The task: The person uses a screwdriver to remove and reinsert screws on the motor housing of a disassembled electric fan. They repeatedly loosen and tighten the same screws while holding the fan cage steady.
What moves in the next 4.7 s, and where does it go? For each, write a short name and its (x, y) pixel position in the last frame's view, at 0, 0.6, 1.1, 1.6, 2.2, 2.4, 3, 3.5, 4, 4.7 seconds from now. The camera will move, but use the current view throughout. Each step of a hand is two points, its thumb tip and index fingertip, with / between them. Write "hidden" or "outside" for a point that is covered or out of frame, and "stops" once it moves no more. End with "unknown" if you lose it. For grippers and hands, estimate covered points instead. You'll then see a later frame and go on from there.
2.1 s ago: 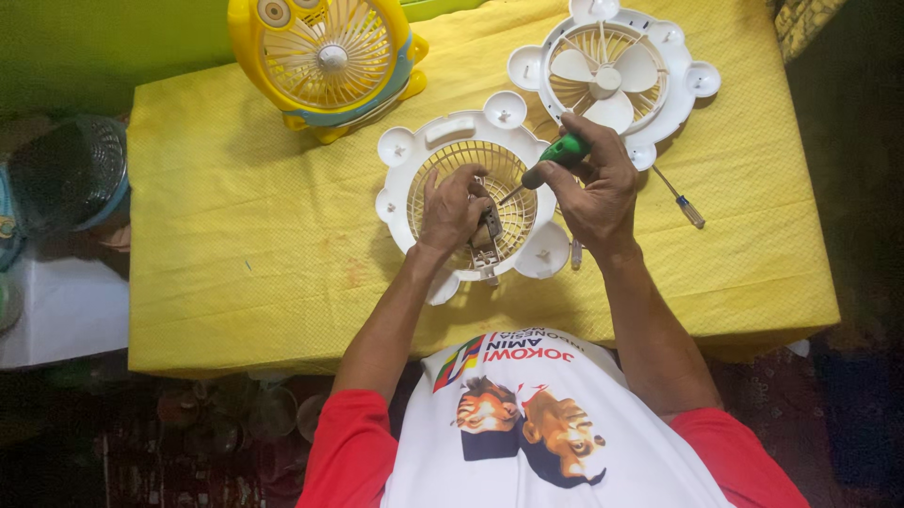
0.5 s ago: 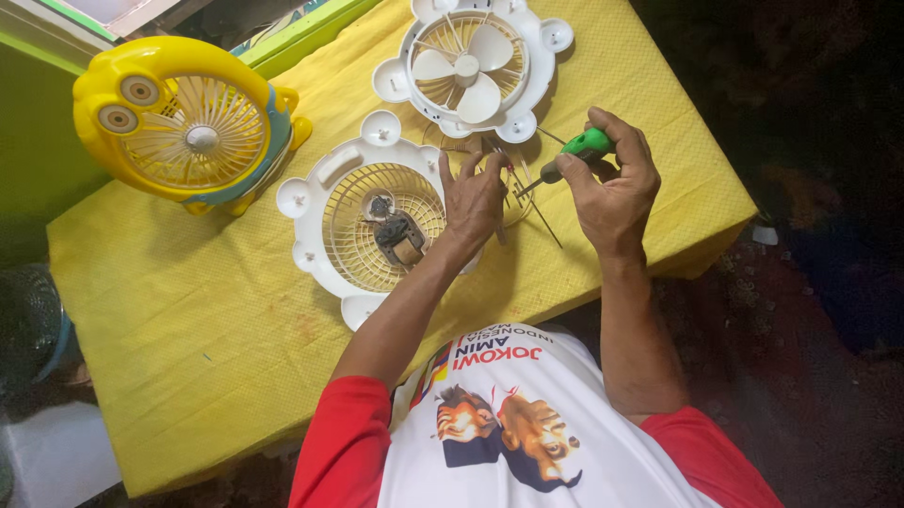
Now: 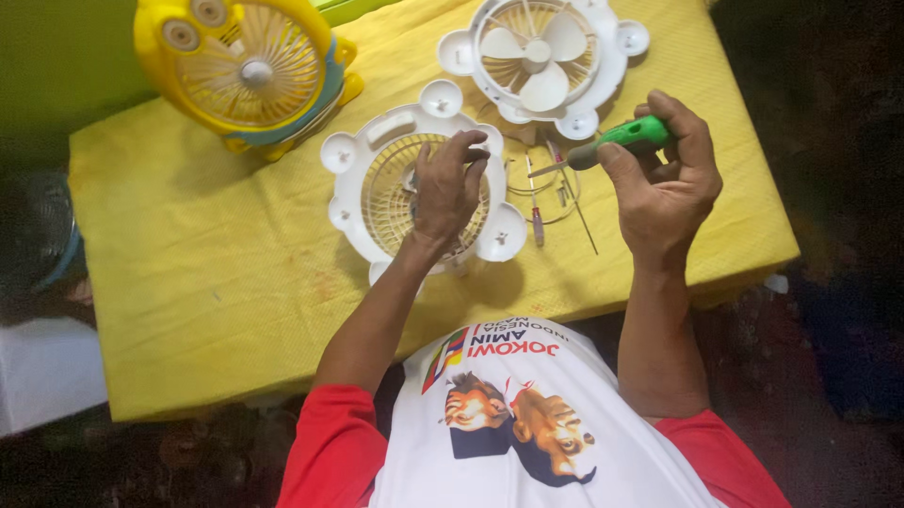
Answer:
green-handled screwdriver: (605, 148) (407, 174) (357, 184) (351, 186) (344, 190) (343, 192) (341, 198) (346, 197) (341, 192) (348, 196)
left hand: (483, 163)/(481, 139) (376, 213)/(369, 184) (384, 221)/(381, 185) (385, 222)/(380, 181) (390, 211)/(397, 193) (393, 214)/(393, 201) (385, 209)/(383, 198) (389, 207)/(386, 209) stops
right hand: (603, 148)/(649, 101) (408, 187)/(407, 134) (355, 201)/(336, 158) (350, 201)/(331, 162) (344, 207)/(320, 165) (349, 205)/(317, 168) (350, 210)/(311, 177) (342, 220)/(313, 178) (334, 213)/(320, 167) (342, 213)/(321, 180)

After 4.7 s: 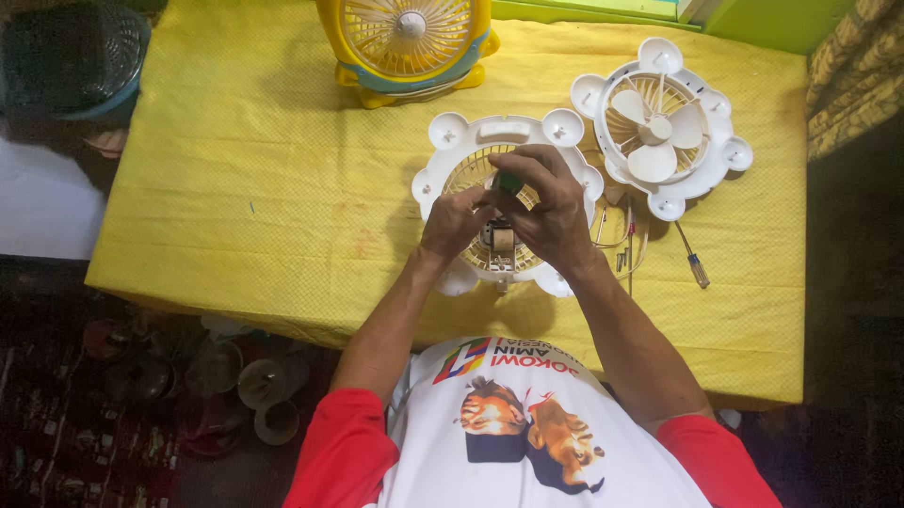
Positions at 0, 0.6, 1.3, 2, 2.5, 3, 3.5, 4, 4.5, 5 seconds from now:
right hand: (487, 196)/(493, 159) (499, 198)/(496, 159) (502, 209)/(501, 170) (500, 215)/(506, 177) (494, 205)/(498, 165) (499, 202)/(504, 162) (502, 211)/(505, 170) (502, 203)/(502, 167) (494, 199)/(496, 161) (493, 203)/(493, 163)

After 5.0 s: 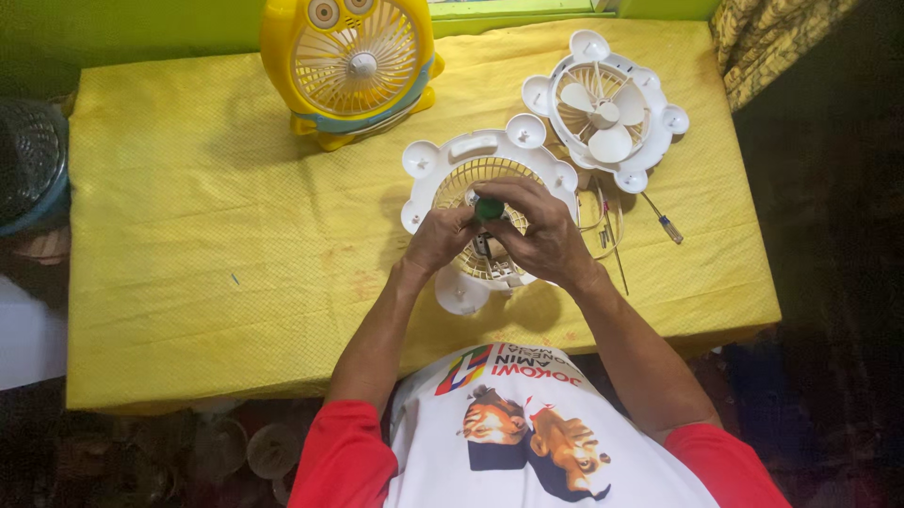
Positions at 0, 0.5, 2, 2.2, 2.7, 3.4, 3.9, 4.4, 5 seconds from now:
green-handled screwdriver: (487, 210) (490, 205) (504, 201) (507, 197) (504, 199) (508, 202) stops
left hand: (485, 224)/(484, 218) (497, 221)/(481, 218) (489, 225)/(491, 212) (490, 222)/(491, 212) (489, 224)/(493, 212) (488, 226)/(488, 214) (488, 228)/(484, 216) (465, 228)/(481, 211) (462, 230)/(479, 208)
right hand: (485, 227)/(478, 190) (475, 226)/(483, 182) (497, 220)/(497, 185) (501, 212)/(503, 176) (503, 213)/(502, 178) (497, 217)/(499, 186) (499, 218)/(500, 187) (502, 221)/(501, 190) (506, 226)/(504, 188)

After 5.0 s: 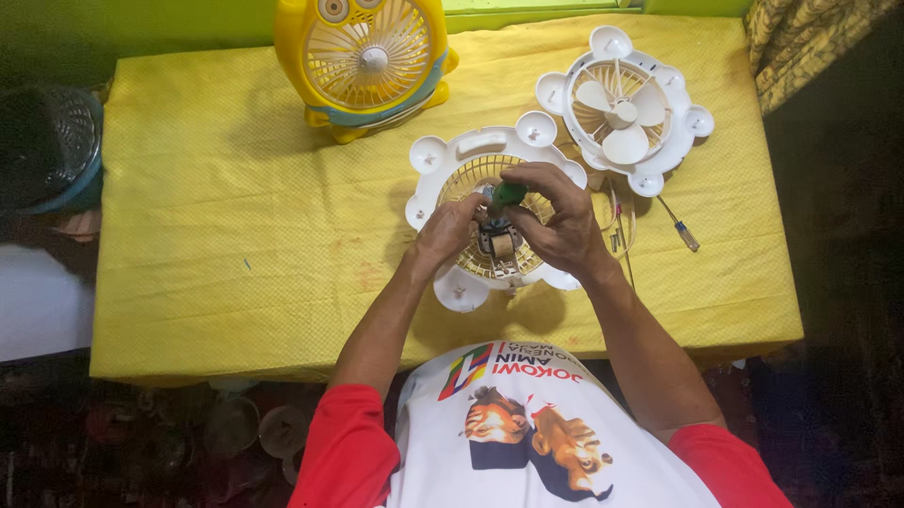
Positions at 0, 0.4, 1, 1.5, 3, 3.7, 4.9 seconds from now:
green-handled screwdriver: (506, 196) (506, 200) (506, 198) (531, 183) (595, 181) (711, 196) (700, 242)
small dark metal motor bracket: (496, 224) (496, 224) (496, 224) (496, 224) (501, 213) (586, 210) (683, 232)
left hand: (471, 221)/(488, 200) (472, 225)/(489, 200) (468, 217)/(487, 204) (482, 233)/(495, 194) (484, 217)/(482, 186) (556, 220)/(554, 179) (640, 236)/(641, 202)
right hand: (505, 214)/(504, 175) (505, 215)/(503, 178) (502, 218)/(505, 180) (524, 196)/(535, 161) (604, 178)/(634, 144) (728, 177)/(771, 155) (725, 251)/(744, 246)

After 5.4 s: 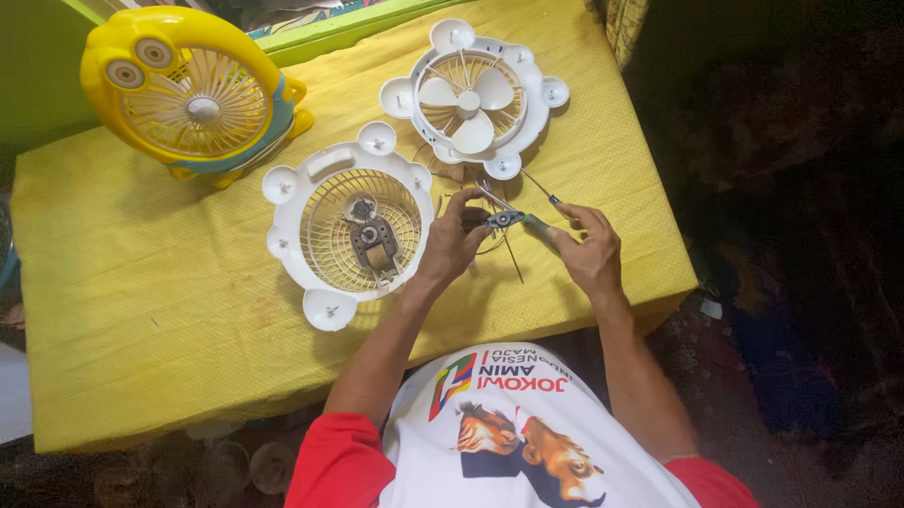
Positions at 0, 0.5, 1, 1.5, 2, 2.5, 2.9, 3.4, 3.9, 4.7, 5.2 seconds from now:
green-handled screwdriver: (548, 230) hidden hidden hidden hidden hidden hidden hidden hidden hidden (544, 255)
small dark metal motor bracket: (503, 219) (495, 219) (471, 225) (464, 230) (465, 230) (464, 228) (464, 226) (464, 224) (464, 224) (467, 226) (470, 214)
left hand: (489, 228)/(480, 193) (477, 235)/(470, 187) (449, 233)/(447, 193) (440, 229)/(438, 189) (442, 229)/(442, 189) (443, 232)/(436, 188) (443, 229)/(439, 185) (448, 228)/(451, 209) (447, 228)/(448, 213) (452, 228)/(448, 215) (453, 220)/(456, 208)
right hand: (552, 232)/(561, 207) (512, 218)/(508, 208) (487, 224)/(484, 214) (481, 230)/(479, 222) (482, 230)/(481, 223) (482, 226)/(478, 220) stops

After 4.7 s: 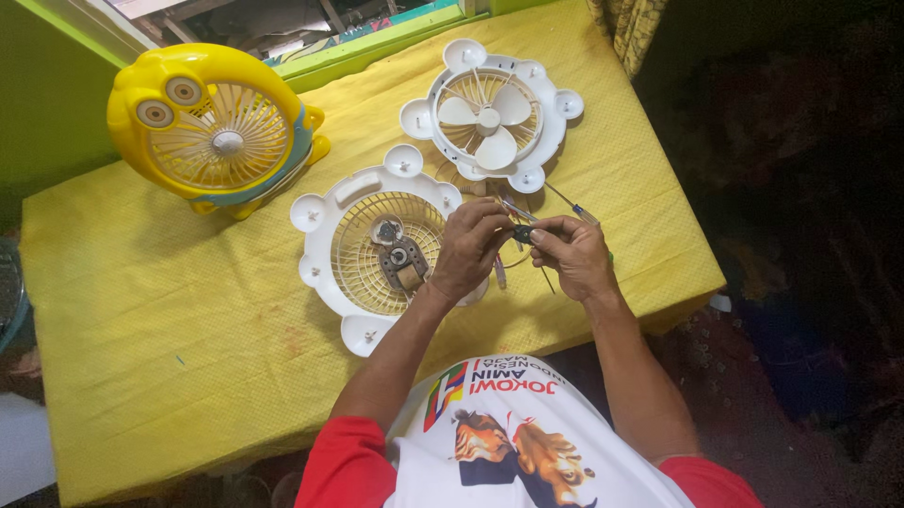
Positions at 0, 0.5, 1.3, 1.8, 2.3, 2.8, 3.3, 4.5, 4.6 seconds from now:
small dark metal motor bracket: (523, 234) (523, 222) (521, 222) (525, 218) (528, 220) (533, 217) (538, 219) (548, 214) (547, 214)
left hand: (508, 237)/(505, 224) (507, 228)/(508, 217) (509, 228)/(493, 213) (498, 219)/(493, 208) (508, 226)/(501, 210) (516, 225)/(507, 206) (520, 227)/(509, 205) (514, 236)/(502, 204) (513, 237)/(507, 206)
right hand: (536, 233)/(534, 226) (535, 231)/(535, 221) (535, 231)/(537, 222) (539, 229)/(539, 221) (543, 228)/(544, 221) (548, 226)/(549, 219) (551, 227)/(555, 219) (564, 220)/(562, 214) (562, 222)/(560, 217)

